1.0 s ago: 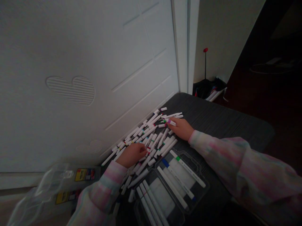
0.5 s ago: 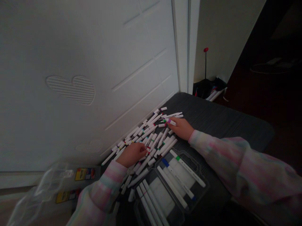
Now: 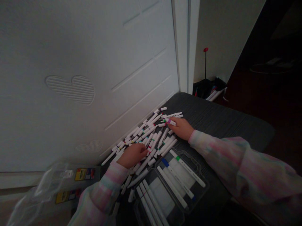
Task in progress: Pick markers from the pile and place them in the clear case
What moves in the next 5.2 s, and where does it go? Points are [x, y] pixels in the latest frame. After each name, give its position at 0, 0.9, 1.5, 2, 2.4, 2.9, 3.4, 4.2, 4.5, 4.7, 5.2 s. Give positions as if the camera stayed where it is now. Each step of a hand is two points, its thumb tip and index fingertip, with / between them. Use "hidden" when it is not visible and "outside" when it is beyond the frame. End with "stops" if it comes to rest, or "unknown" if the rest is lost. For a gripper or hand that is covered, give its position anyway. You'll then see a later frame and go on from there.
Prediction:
white cap with green end: hidden [142, 157] [141, 147] [141, 146] [141, 146] hidden hidden hidden hidden hidden hidden
left hand: [147, 151]/[144, 155] [143, 159]/[142, 160] [140, 143]/[140, 148] [140, 142]/[139, 147] [144, 151]/[142, 155] [142, 154]/[139, 157] [142, 156]/[140, 158] [144, 155]/[141, 158] [144, 154]/[140, 157] [144, 154]/[140, 158] [141, 153]/[136, 156]

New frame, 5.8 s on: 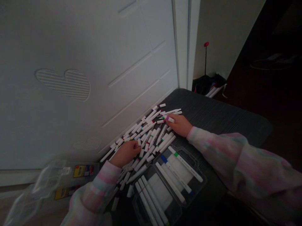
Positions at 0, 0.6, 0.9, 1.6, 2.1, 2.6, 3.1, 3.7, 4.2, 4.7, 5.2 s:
white marker with purple band: [170, 119] [170, 119] [170, 119] [173, 116] [174, 114] [184, 105] [180, 109] stops
white cap with purple end: hidden hidden hidden hidden hidden hidden hidden hidden [143, 120] [137, 114] [143, 128]
left hand: [139, 148]/[134, 152] [140, 147]/[135, 150] [141, 145]/[136, 149] [142, 146]/[136, 151] [140, 145]/[136, 150] [141, 142]/[137, 148] [138, 125]/[141, 123] [147, 122]/[144, 120] [143, 119]/[142, 120] [137, 114]/[135, 113] [144, 125]/[143, 122]
right hand: [166, 121]/[165, 123] [166, 121]/[166, 123] [165, 120]/[165, 122] [167, 118]/[166, 120] [168, 116]/[166, 118] [173, 108]/[173, 109] [171, 111]/[170, 113] stops

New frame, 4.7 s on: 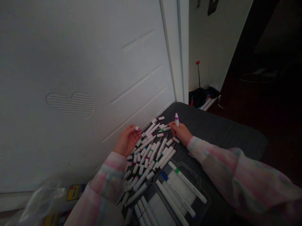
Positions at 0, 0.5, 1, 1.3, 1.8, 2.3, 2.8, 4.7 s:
white marker with purple band: [177, 122] [178, 122] [178, 122] [178, 123] [176, 130] [169, 151] [163, 155] [159, 161]
white cap with purple end: [138, 129] [144, 143] [137, 164] [126, 171] [149, 167] [149, 169] [146, 167] hidden
left hand: [137, 129]/[135, 128] [144, 141]/[143, 138] [137, 160]/[134, 155] [129, 172]/[124, 161] [150, 170]/[149, 165] [149, 169]/[149, 166] [144, 168]/[145, 165] unknown
right hand: [169, 125]/[168, 127] [169, 125]/[168, 127] [169, 126]/[169, 127] [169, 126]/[170, 128] [167, 132]/[166, 133] [163, 154]/[160, 150] [162, 160]/[157, 156] [158, 170]/[156, 163]

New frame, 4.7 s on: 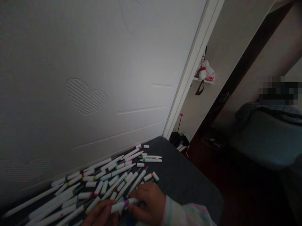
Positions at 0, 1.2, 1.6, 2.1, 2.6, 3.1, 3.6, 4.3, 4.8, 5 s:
white marker with purple band: [132, 201] [131, 205] [128, 209] [145, 194] [159, 182] [137, 199] [135, 199] [134, 195] [134, 199] [134, 201]
white cap with purple end: hidden hidden [120, 213] [129, 225] [169, 164] [148, 173] [147, 177] stops
right hand: [128, 214]/[126, 203] [128, 213]/[126, 203] [129, 217]/[119, 205] outside [170, 159]/[167, 175] [149, 164]/[147, 184] [149, 169]/[141, 183] [146, 168]/[134, 186] [147, 168]/[137, 191] [147, 167]/[140, 192]

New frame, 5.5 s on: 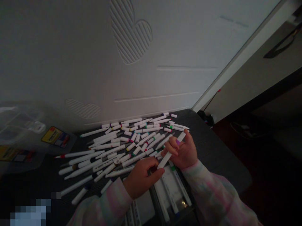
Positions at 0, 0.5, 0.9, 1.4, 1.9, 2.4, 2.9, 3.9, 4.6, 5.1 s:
white marker with purple band: [170, 153] [172, 154] [172, 156] [172, 156] [172, 155] [172, 156] [174, 158] [175, 160] [170, 156] [169, 152]
white cap with purple end: [182, 137] [183, 137] [181, 138] [182, 139] [182, 138] [182, 139] [184, 142] [186, 144] [178, 139] [176, 136]
left hand: [164, 169]/[156, 176] [165, 172]/[159, 177] [166, 175]/[160, 178] [167, 176]/[160, 178] [167, 175]/[160, 177] [168, 176]/[160, 178] [169, 178]/[160, 180] [169, 179]/[161, 180] [167, 177]/[160, 180] [164, 170]/[157, 178]
right hand: [185, 129]/[180, 149] [185, 130]/[182, 149] [182, 131]/[181, 151] [183, 132]/[182, 151] [183, 131]/[179, 150] [181, 132]/[177, 146] [184, 135]/[180, 148] [185, 137]/[181, 149] [179, 130]/[175, 143] [180, 129]/[174, 137]

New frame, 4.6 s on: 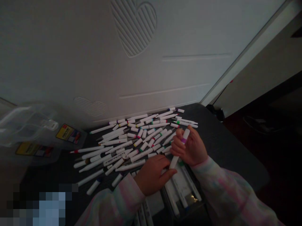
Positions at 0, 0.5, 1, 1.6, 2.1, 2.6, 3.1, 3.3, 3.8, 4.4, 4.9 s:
white cap with purple end: [186, 134] [185, 131] [184, 130] [182, 129] [181, 130] [181, 130] [179, 131] stops
left hand: [175, 172]/[168, 174] [172, 165]/[166, 173] [170, 162]/[168, 172] [170, 162]/[169, 171] [171, 166]/[167, 171] [172, 166]/[168, 171] [173, 169]/[169, 172] stops
right hand: [187, 125]/[183, 139] [189, 123]/[182, 133] [187, 124]/[180, 131] [185, 128]/[179, 131] [184, 129]/[179, 132] [182, 129]/[178, 131] [180, 130]/[176, 130] [180, 130]/[176, 130] [180, 131]/[176, 130] [180, 131]/[175, 131] [180, 131]/[175, 126]

